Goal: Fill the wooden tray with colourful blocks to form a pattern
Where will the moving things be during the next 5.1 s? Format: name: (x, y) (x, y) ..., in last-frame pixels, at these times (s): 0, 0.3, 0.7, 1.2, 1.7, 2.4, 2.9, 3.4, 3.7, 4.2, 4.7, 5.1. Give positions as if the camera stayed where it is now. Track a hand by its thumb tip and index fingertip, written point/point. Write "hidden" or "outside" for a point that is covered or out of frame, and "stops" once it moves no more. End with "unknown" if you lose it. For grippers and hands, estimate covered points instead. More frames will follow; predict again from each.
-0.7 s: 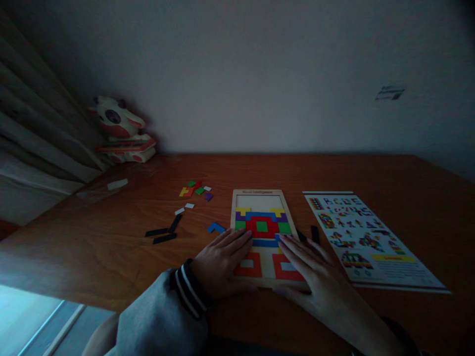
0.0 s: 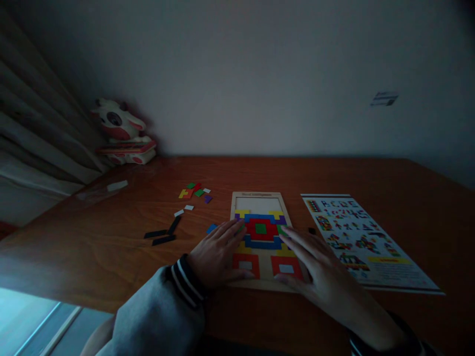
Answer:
left hand: (252, 279)/(248, 230) (257, 274)/(252, 227) (259, 282)/(252, 231) (258, 285)/(253, 232) (264, 266)/(257, 221) (252, 236)/(255, 226) stops
right hand: (280, 275)/(278, 236) (270, 263)/(265, 229) (267, 274)/(264, 233) (267, 267)/(268, 230) (266, 257)/(267, 225) (276, 242)/(266, 228) (279, 239)/(268, 229) (281, 242)/(270, 230) (281, 240)/(272, 227) (286, 236)/(276, 219) (281, 236)/(273, 217) (295, 235)/(284, 212)

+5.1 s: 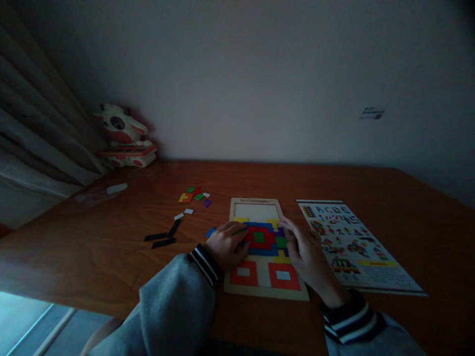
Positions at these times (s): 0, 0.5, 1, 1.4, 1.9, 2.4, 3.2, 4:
left hand: (249, 243)/(252, 233) (244, 234)/(249, 230) (245, 236)/(250, 233) (245, 237)/(250, 234) (244, 238)/(251, 234) (246, 239)/(253, 232) (246, 237)/(251, 234) (227, 247)/(234, 239)
right hand: (291, 239)/(282, 217) (287, 236)/(278, 222) (283, 236)/(278, 221) (282, 234)/(277, 221) (282, 239)/(270, 224) (277, 240)/(266, 229) (279, 239)/(268, 231) (303, 253)/(290, 241)

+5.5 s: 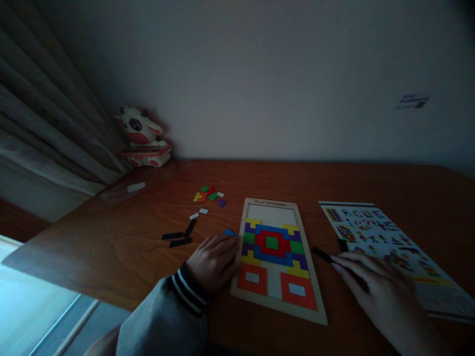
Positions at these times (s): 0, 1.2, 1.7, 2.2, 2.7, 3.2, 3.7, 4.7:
green square block: (213, 197) (213, 197) (213, 197) (213, 197) (213, 197) (213, 199) (216, 203) (278, 288)
left hand: (240, 264)/(243, 245) (242, 298)/(244, 251) (243, 306)/(245, 250) (244, 305)/(246, 251) (203, 233)/(209, 224) (215, 207)/(217, 205) (216, 206)/(214, 196) (275, 301)/(278, 288)
right hand: (341, 271)/(335, 261) (344, 277)/(333, 264) (341, 281)/(332, 267) (341, 281)/(332, 266) (342, 283)/(333, 266) (339, 279)/(331, 263) (339, 276)/(332, 262) (339, 270)/(331, 262)

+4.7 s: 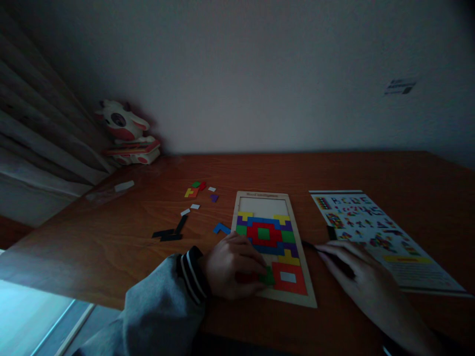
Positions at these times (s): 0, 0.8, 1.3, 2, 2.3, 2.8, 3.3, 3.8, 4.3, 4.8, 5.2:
pair of black sticks: (168, 235) (168, 235) (168, 235) (168, 235) (168, 235) (175, 237) (180, 237) (187, 236) (192, 245) (198, 245) (199, 244)
black stick: (181, 224) (181, 224) (181, 224) (181, 224) (181, 224) (180, 225) (184, 225) (189, 224) (193, 222) stops
black stick: (332, 234) (332, 234) (332, 234) (332, 234) (332, 234) hidden hidden hidden (334, 259) stops
left hand: (265, 290)/(268, 277) (260, 296)/(255, 289) (235, 260)/(234, 265) (213, 238)/(220, 230) (212, 238)/(219, 229) (193, 240)/(174, 217) (198, 238)/(198, 215) (197, 244)/(189, 219) (202, 251)/(203, 236) (203, 246)/(209, 239) (202, 246)/(210, 236)
right hand: (326, 256)/(319, 249) (326, 257)/(319, 248) (326, 259)/(319, 250) (329, 262)/(323, 247) (329, 262)/(323, 247) (327, 259)/(320, 237) (324, 263)/(313, 247) (325, 266)/(316, 247) stops

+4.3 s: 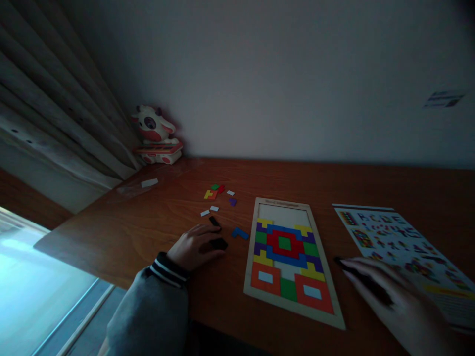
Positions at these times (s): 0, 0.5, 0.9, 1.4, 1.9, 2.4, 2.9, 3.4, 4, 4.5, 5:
green square block: (288, 289) (288, 289) (288, 289) (288, 289) (288, 289) (288, 289) (288, 289) (288, 289) (288, 289) (289, 289) (347, 265)
pair of black sticks: (215, 244) (221, 245) (222, 244) (226, 242) (227, 239) (229, 239) (231, 240) stops
black stick: (343, 265) (342, 265) (343, 265) (343, 266) (343, 264) (343, 265) (343, 267) (345, 271) (347, 277) stops
black stick: (364, 279) (364, 280) (363, 279) (363, 279) (343, 261) (350, 267) (348, 268) (350, 272) (352, 276) stops
left hand: (222, 252)/(223, 237) (224, 248)/(229, 240) (223, 247)/(230, 238) (215, 245)/(230, 236) (221, 244)/(229, 238) (224, 244)/(231, 239) stops
right hand: (354, 281)/(346, 263) (354, 281)/(345, 262) (353, 282)/(345, 262) (356, 284)/(343, 266) (356, 281)/(343, 264) (352, 281)/(346, 262) (352, 280)/(344, 265) (337, 286)/(328, 269) (287, 303)/(288, 281) (293, 296)/(293, 288) (357, 278)/(354, 266)

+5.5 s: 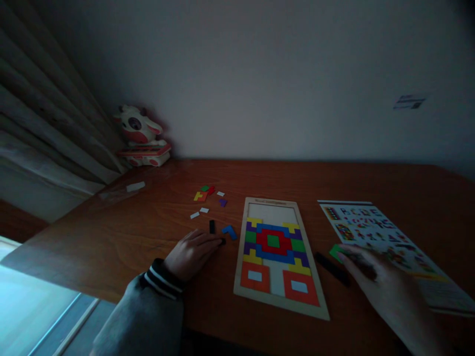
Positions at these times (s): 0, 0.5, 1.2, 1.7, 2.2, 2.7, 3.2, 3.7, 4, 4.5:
pair of black sticks: (221, 242) (221, 244) (227, 244) (228, 246) (235, 244) (260, 259) (251, 250) (251, 252) (248, 254) (263, 269)
black stick: (331, 269) (326, 264) (326, 259) (329, 262) (308, 264) (280, 265) (283, 269) (273, 277) stops
black stick: (335, 268) (329, 263) (329, 257) (330, 259) (314, 260) (291, 262) (292, 254) (280, 258) (283, 256) (290, 257)
left hand: (215, 247)/(223, 242) (216, 248)/(224, 243) (224, 245)/(234, 241) (226, 245)/(232, 245) (241, 249)/(245, 240) (262, 264)/(266, 258) (251, 253)/(258, 246) (253, 254)/(259, 249) (253, 255)/(260, 250) (261, 270)/(269, 266)
right hand: (342, 258)/(341, 249) (336, 276)/(334, 259) (329, 264)/(326, 261) (332, 270)/(338, 270) unknown

